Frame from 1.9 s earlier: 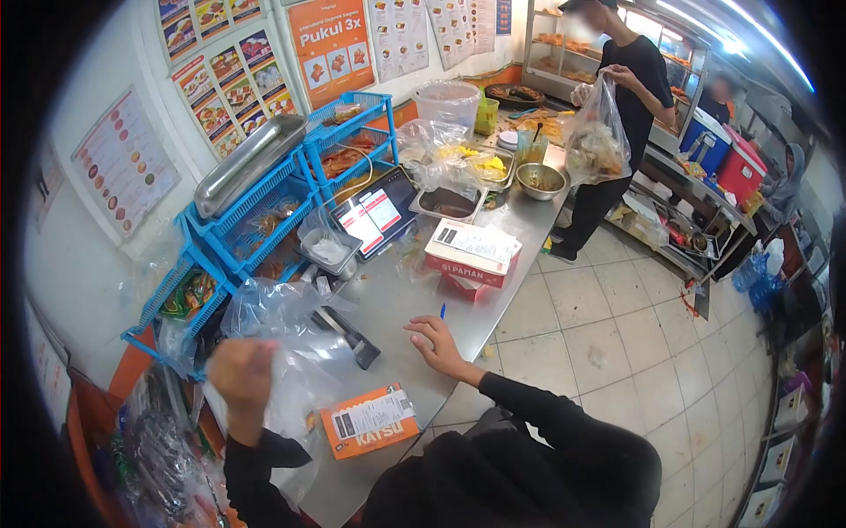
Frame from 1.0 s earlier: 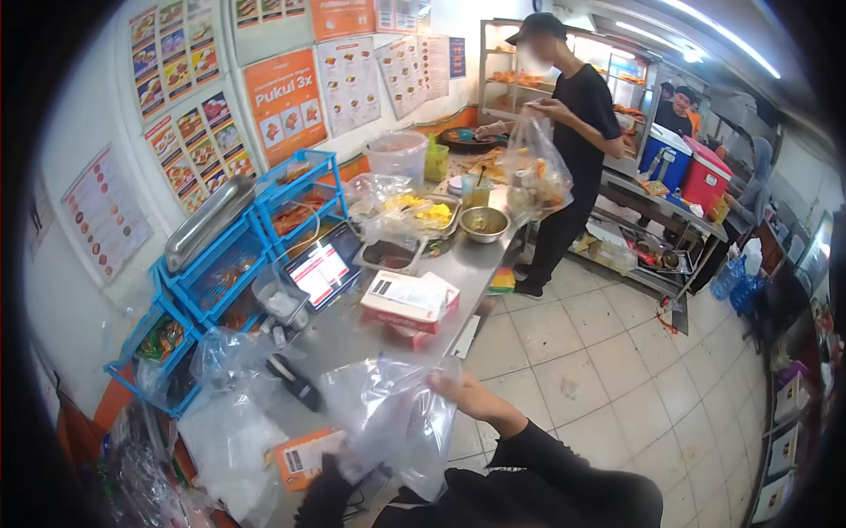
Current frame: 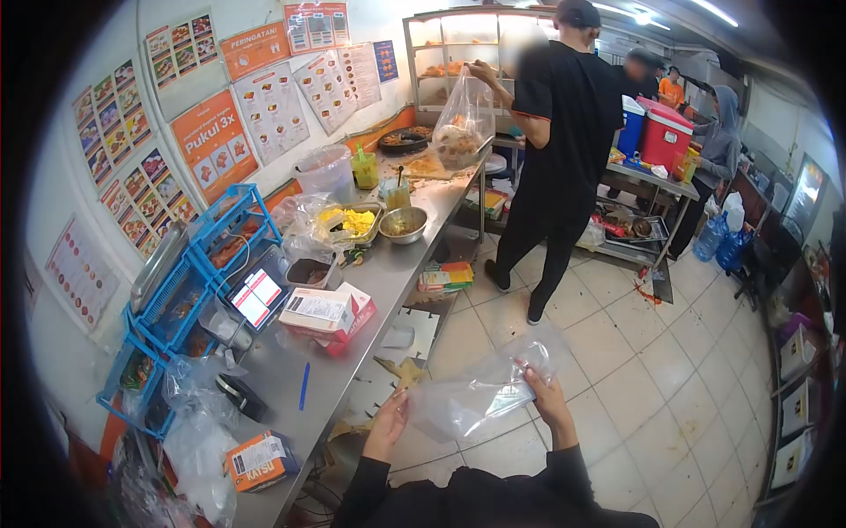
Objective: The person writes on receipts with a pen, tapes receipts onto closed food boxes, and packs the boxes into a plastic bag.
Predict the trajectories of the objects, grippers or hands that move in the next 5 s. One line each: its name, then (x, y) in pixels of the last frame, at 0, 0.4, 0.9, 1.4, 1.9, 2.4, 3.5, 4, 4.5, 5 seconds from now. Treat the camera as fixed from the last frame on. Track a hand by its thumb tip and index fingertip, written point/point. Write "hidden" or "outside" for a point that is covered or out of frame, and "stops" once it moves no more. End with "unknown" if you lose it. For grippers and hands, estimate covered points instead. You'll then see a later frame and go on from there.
orange Katsu food box: (259, 462) (259, 462) (259, 462) (259, 462) (259, 462) (259, 462) (259, 462) (258, 462) (293, 429) (308, 399)
clear plastic bag: (486, 389) (490, 407) (483, 416) (474, 409) (432, 411) (377, 414) (202, 501) (210, 510) (209, 485) (244, 464)
left hand: (396, 394)/(405, 388) (420, 431)/(434, 429) (447, 419)/(438, 410) (429, 414)/(412, 407) (420, 423)/(413, 401) (363, 492)/(364, 478) outside outside (216, 501)/(210, 495) (237, 494)/(220, 480)
right hand: (528, 371)/(515, 364) (527, 382)/(514, 377) (515, 391)/(523, 389) (535, 381)/(537, 387) (479, 391)/(468, 415) (391, 358)/(373, 355) (246, 522)/(229, 520) (273, 489)/(237, 464) (301, 459)/(265, 433) (298, 420)/(276, 387)

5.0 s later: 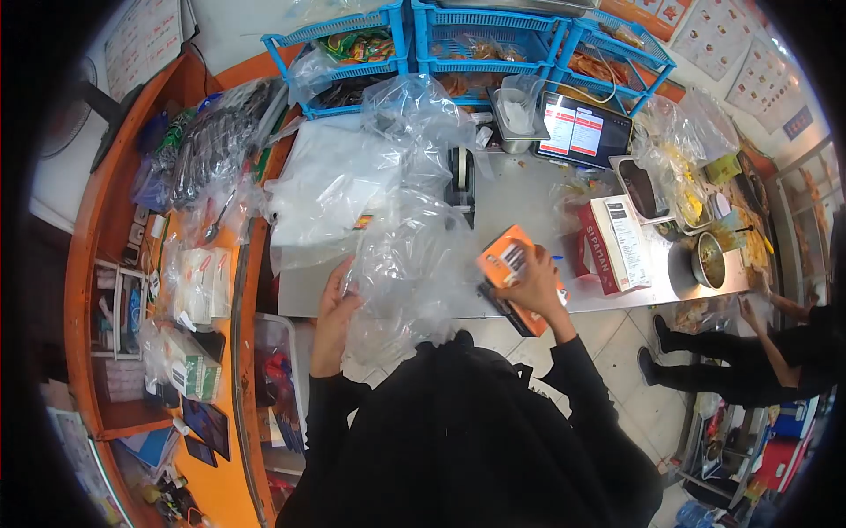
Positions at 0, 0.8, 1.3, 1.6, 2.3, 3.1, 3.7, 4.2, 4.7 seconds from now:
orange Katsu food box: (518, 275) (344, 250) (400, 280) (410, 285) (386, 279) stops
clear plastic bag: (403, 277) (365, 284) (351, 283) (365, 299) (366, 304) (265, 263) (226, 221) (228, 227) (219, 235)
wrapped black plastic spoon: (217, 222) (217, 222) (217, 222) (217, 222) (217, 222) (217, 222) (217, 222) (219, 225) (223, 180)
left hand: (358, 299)/(350, 258) (304, 285)/(308, 274) (268, 265)/(249, 262) (282, 283)/(286, 276) (243, 240)/(289, 218) (212, 220)/(238, 219) (213, 229)/(234, 244) (223, 211)/(238, 224) (212, 224)/(224, 236)
right hand: (498, 291)/(517, 242) (351, 301)/(364, 219) (382, 314)/(354, 274) (387, 315)/(372, 273) (435, 349)/(452, 332) (361, 225)/(348, 196) (263, 131)/(267, 133) (236, 215)/(227, 215) (237, 216)/(238, 201)

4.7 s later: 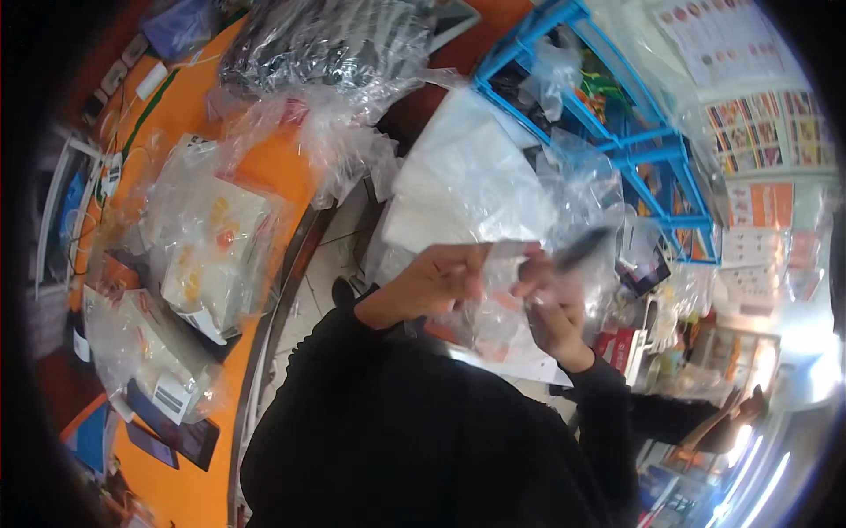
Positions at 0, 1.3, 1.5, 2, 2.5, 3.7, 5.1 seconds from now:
orange Katsu food box: (476, 323) (476, 323) (476, 323) (449, 315) (462, 323) (517, 311) (489, 314)
clear plastic bag: (486, 310) (506, 337) (530, 384) (467, 300) (475, 333) (532, 290) (498, 330)
left hand: (477, 282)/(461, 292) (536, 347)/(537, 337) (504, 357)/(535, 274) (457, 304)/(470, 285) (501, 311)/(522, 300) (537, 288)/(538, 273) (499, 352)/(494, 334)
right hand: (533, 302)/(536, 273) (513, 353)/(519, 349) (666, 478)/(677, 447) (493, 318)/(495, 307) (479, 333)/(478, 312) (518, 365)/(546, 350) (600, 293)/(598, 288)

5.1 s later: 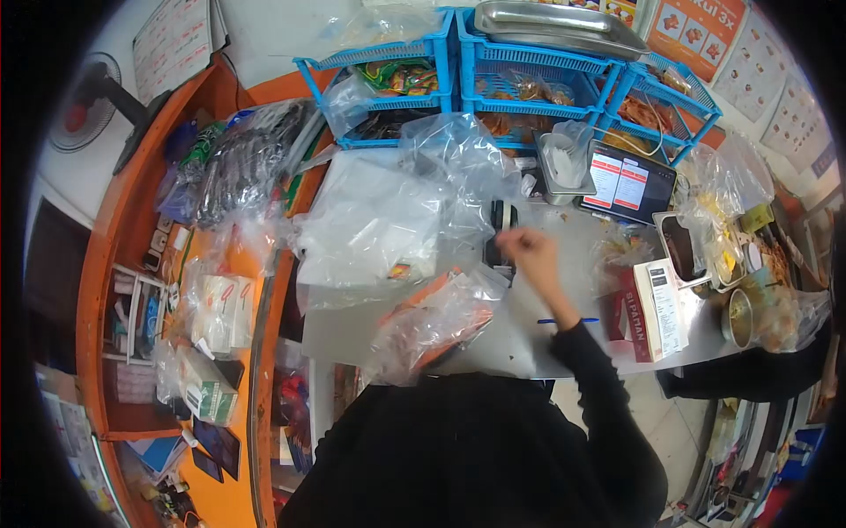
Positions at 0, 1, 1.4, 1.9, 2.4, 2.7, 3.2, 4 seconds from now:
clear plastic bag: (426, 330) (448, 325) (435, 315) (434, 316) (429, 309) (428, 302) (429, 311) (426, 314)
left hand: (433, 352)/(428, 336) (425, 319)/(422, 301) (422, 317)/(416, 297) (417, 312)/(413, 288) (417, 310)/(424, 310) (414, 309)/(423, 306) (413, 312)/(420, 310) (414, 302)/(422, 305)
right hand: (509, 240)/(505, 236) (457, 324)/(453, 312) (454, 320)/(446, 304) (453, 318)/(444, 301) (426, 341)/(422, 334) (417, 334)/(415, 326) (425, 325)/(423, 317) (430, 317)/(443, 313)

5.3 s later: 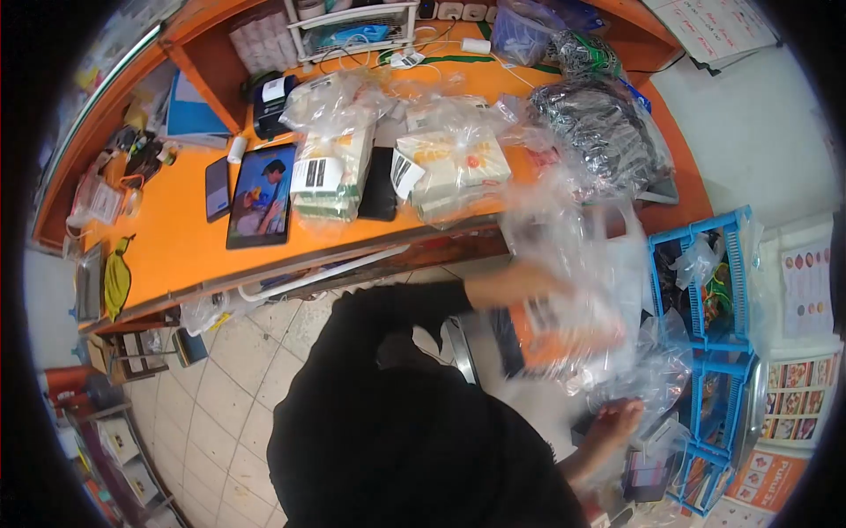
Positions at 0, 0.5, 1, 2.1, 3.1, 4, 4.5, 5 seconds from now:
orange Katsu food box: (555, 330) (459, 68) (473, 66) hidden hidden hidden hidden hidden
clear plastic bag: (555, 284) (448, 45) (475, 51) hidden hidden hidden hidden hidden
clear plastic bag: hidden hidden (577, 327) (663, 318) (688, 437) outside (298, 506) (268, 469)
left hand: (554, 293)/(569, 289) (492, 57)/(486, 49) (597, 306)/(596, 312) (725, 299)/(722, 294) (708, 408)/(709, 417) (512, 500)/(493, 508) (362, 510)/(353, 504) (320, 488)/(324, 488)
right hand: (625, 403)/(631, 397) (558, 378)/(560, 374) (546, 401)/(546, 404) (546, 401)/(543, 402) (569, 481)/(578, 501) outside (246, 485)/(251, 484) (228, 441)/(214, 438)

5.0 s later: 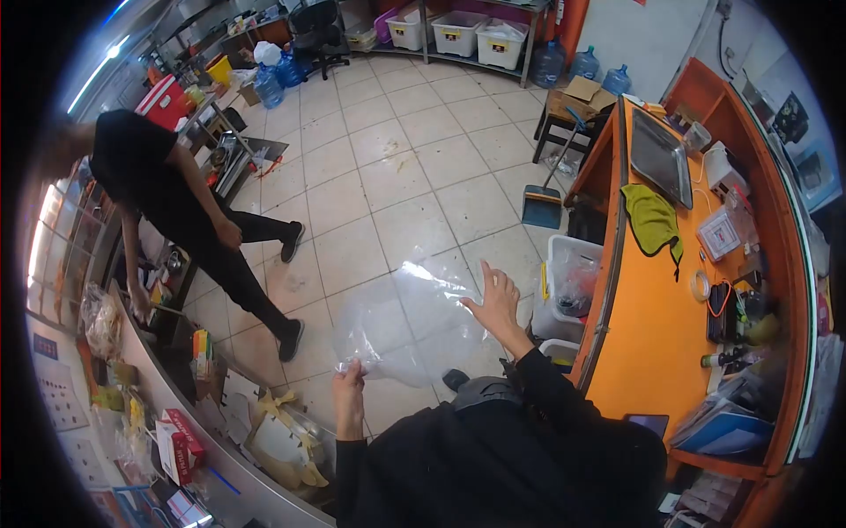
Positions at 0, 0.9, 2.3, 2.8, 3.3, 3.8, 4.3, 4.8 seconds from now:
clear plastic bag: (407, 321) (369, 365) outside outside outside outside outside outside
red and white Si Paman box with receipt: (172, 449) (172, 449) (172, 449) (236, 511) (190, 434) (195, 448) stops
red Si Paman box with white logo lid: (189, 445) (189, 445) (189, 445) (189, 445) (189, 445) (236, 490) outside outside
left hand: (357, 363)/(355, 358) (337, 420)/(320, 427) outside outside outside outside outside outside
right hand: (462, 297)/(474, 276) (419, 269)/(429, 277) outside/(200, 522) (241, 524)/(218, 523) (198, 457)/(175, 458) (231, 475)/(219, 502) outside outside

